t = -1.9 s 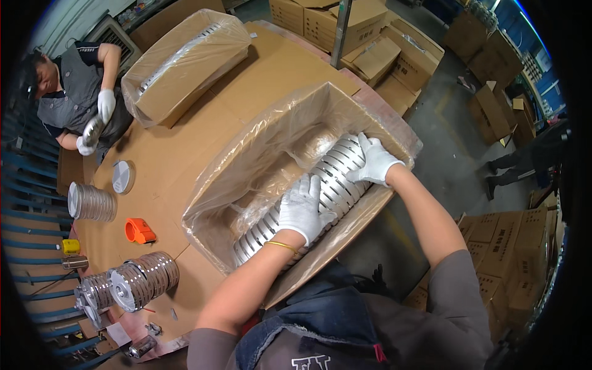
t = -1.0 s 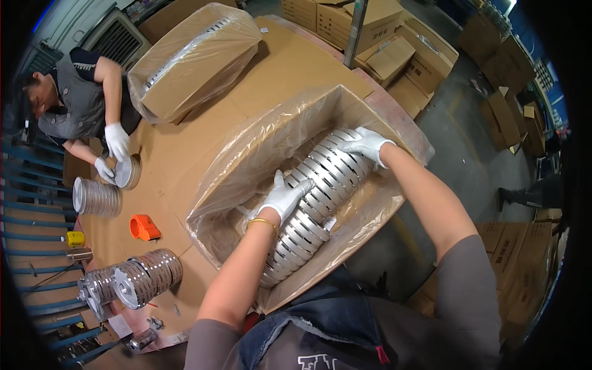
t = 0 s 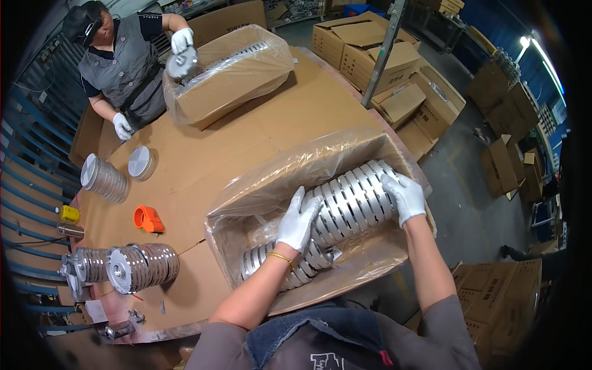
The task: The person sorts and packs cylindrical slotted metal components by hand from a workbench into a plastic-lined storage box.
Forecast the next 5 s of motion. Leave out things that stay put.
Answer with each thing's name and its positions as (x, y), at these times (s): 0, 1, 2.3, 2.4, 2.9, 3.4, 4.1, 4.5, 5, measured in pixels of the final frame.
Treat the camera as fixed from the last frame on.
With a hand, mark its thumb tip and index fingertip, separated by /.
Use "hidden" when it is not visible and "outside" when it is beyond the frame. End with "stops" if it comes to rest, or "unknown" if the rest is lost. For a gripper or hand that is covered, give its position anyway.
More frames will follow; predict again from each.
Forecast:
stack of round metal covers: (353, 203) (288, 276) (217, 307) (220, 311) (205, 297) (212, 305) (207, 302) (208, 300) (201, 291)
left hand: (317, 203)/(301, 189) (216, 250)/(230, 237) (184, 322)/(198, 314) (187, 321)/(202, 315) (171, 304)/(186, 298) (177, 316)/(193, 308) (172, 316)/(185, 305) (181, 313)/(185, 303) (164, 297)/(170, 293)
right hand: (384, 179)/(382, 176) (323, 355)/(330, 358) (242, 288)/(245, 276) (242, 289)/(244, 282) (220, 280)/(227, 275) (232, 294)/(236, 284) (242, 289)/(241, 281) (232, 285)/(236, 281) (210, 297)/(219, 274)

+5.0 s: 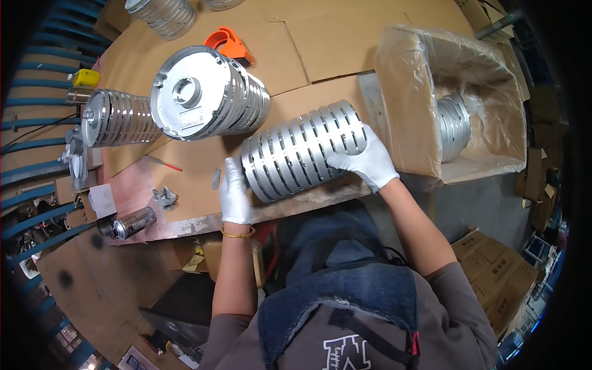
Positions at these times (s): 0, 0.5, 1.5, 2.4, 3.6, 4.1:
stack of round metal covers: (302, 152) (301, 152) (309, 143) (308, 144) (317, 168) (319, 184)
left hand: (229, 162)/(234, 157) (212, 185)/(213, 185) (325, 155)/(320, 145) (266, 140)/(258, 137) (253, 181)/(268, 178) (257, 194)/(280, 185)
right hand: (331, 158)/(340, 128) (320, 173)/(360, 115) (324, 155)/(342, 144) (318, 166)/(338, 143) (372, 141)/(359, 145) (377, 159)/(357, 163)

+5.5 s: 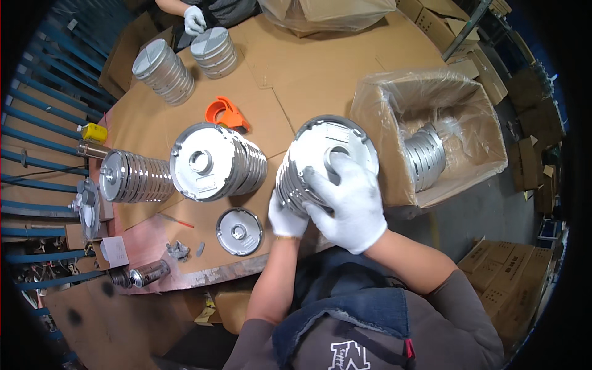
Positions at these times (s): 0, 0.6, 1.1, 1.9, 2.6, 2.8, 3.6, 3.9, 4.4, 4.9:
stack of round metal covers: (319, 171) (299, 167) stops
stack of round metal covers: (425, 159) (425, 159) (425, 159) (425, 159) (413, 162) (415, 162) (429, 134) (418, 149) (421, 161) (425, 162)
round metal cover: (240, 231) (239, 230) (240, 236) (300, 150) stops
left hand: (273, 191)/(289, 173) (265, 225)/(255, 217) (257, 257)/(250, 253) (317, 187)/(303, 171) (405, 159)/(378, 144) (399, 156)/(373, 146) (408, 124)/(391, 129) (393, 141)/(379, 154) (391, 158)/(385, 166) (398, 136)/(394, 154)
right hand: (312, 205)/(309, 176) (289, 199)/(280, 183) (325, 210)/(324, 190) (448, 141)/(445, 135) (414, 134)/(407, 140) (425, 136)/(419, 143) (452, 122)/(435, 122) (446, 161)/(435, 138) (448, 159)/(433, 152) (435, 137)/(424, 149)

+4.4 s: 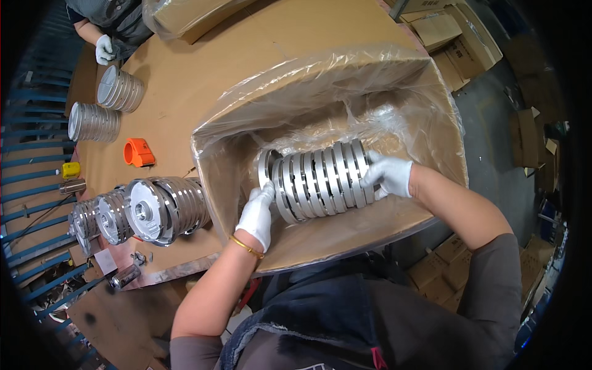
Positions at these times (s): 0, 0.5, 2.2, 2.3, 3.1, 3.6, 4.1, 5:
stack of round metal covers: (318, 181) (326, 183) (313, 153) (311, 150) (305, 178) (304, 181) (284, 189) (284, 189)
round metal cover: hidden hidden hidden hidden hidden (372, 167) (378, 199) (476, 186)
left hand: (271, 183)/(277, 184) (276, 157)/(291, 169) (262, 160)/(269, 169) (260, 159)/(267, 167) (263, 200)/(246, 192) (278, 206)/(272, 184) (323, 197)/(335, 176) (319, 194)/(326, 180)
right hand: (361, 179)/(353, 160) (344, 147)/(345, 154) (358, 120)/(340, 128) (358, 118)/(339, 127) (337, 178)/(338, 158) (375, 169)/(365, 142) (445, 189)/(418, 167) (478, 155)/(451, 146)

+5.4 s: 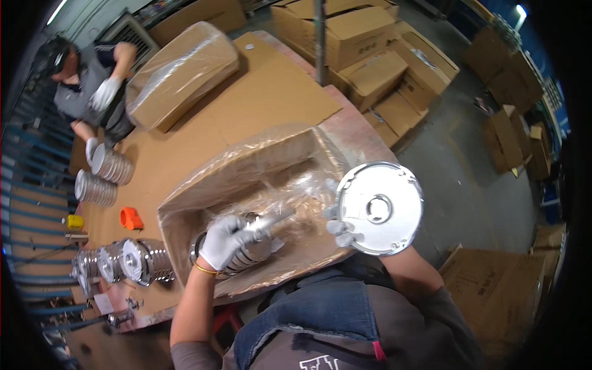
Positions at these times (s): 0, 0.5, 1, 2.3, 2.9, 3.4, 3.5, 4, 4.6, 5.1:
round metal cover: (379, 209) (367, 214) (307, 187) (323, 172) (318, 163) hidden hidden hidden hidden hidden
round metal cover: (265, 225) (267, 209) (292, 187) (315, 178) (310, 167) hidden hidden hidden hidden hidden
round metal cover: hidden hidden hidden (257, 222) (259, 218) (274, 204) (277, 198) (314, 178) (313, 172) hidden
round metal cover: hidden hidden hidden hidden hidden hidden (244, 237) (255, 236) (241, 228) (264, 238)
left hand: (253, 238)/(249, 233) (219, 215)/(243, 203) (289, 171)/(292, 179) (244, 233)/(245, 234) (207, 227)/(232, 210) (243, 228)/(250, 221) (253, 245)/(251, 231) (251, 249)/(251, 251) (202, 241)/(219, 225) (271, 287)/(267, 275)
right hand: (374, 180)/(335, 185) (366, 187)/(328, 189) (314, 171)/(295, 177) (330, 200)/(324, 194) (302, 193)/(300, 191) (293, 180)/(283, 184) (291, 210)/(291, 206) (321, 197)/(322, 193) (323, 194)/(326, 191) (293, 157)/(262, 182)

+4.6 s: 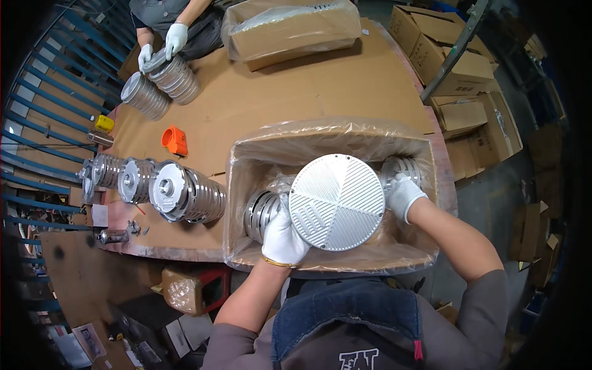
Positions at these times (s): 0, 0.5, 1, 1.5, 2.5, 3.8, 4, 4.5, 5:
round metal cover: (337, 203) (366, 223) (382, 194) (388, 185) (384, 184) hidden hidden hidden hidden
round metal cover: hidden hidden (306, 212) (306, 212) (332, 206) (372, 182) (373, 184) (375, 186) hidden
round metal cover: hidden hidden hidden hidden hidden (306, 199) (305, 198) (317, 203) (364, 194)
left hand: (283, 199)/(308, 189) (349, 274)/(351, 261) (317, 241)/(327, 225) (300, 226)/(300, 223) (281, 214)/(300, 203) (277, 205)/(285, 202) (253, 200)/(277, 188) (285, 229)/(295, 216) (300, 243)/(307, 234)
right hand: (395, 202)/(396, 199) (422, 161)/(379, 168) (396, 183)/(387, 162) (380, 170)/(380, 165) (373, 186)/(363, 198) (374, 167)/(373, 164) (373, 164)/(373, 163) (371, 169)/(364, 165) (381, 178)/(374, 163)

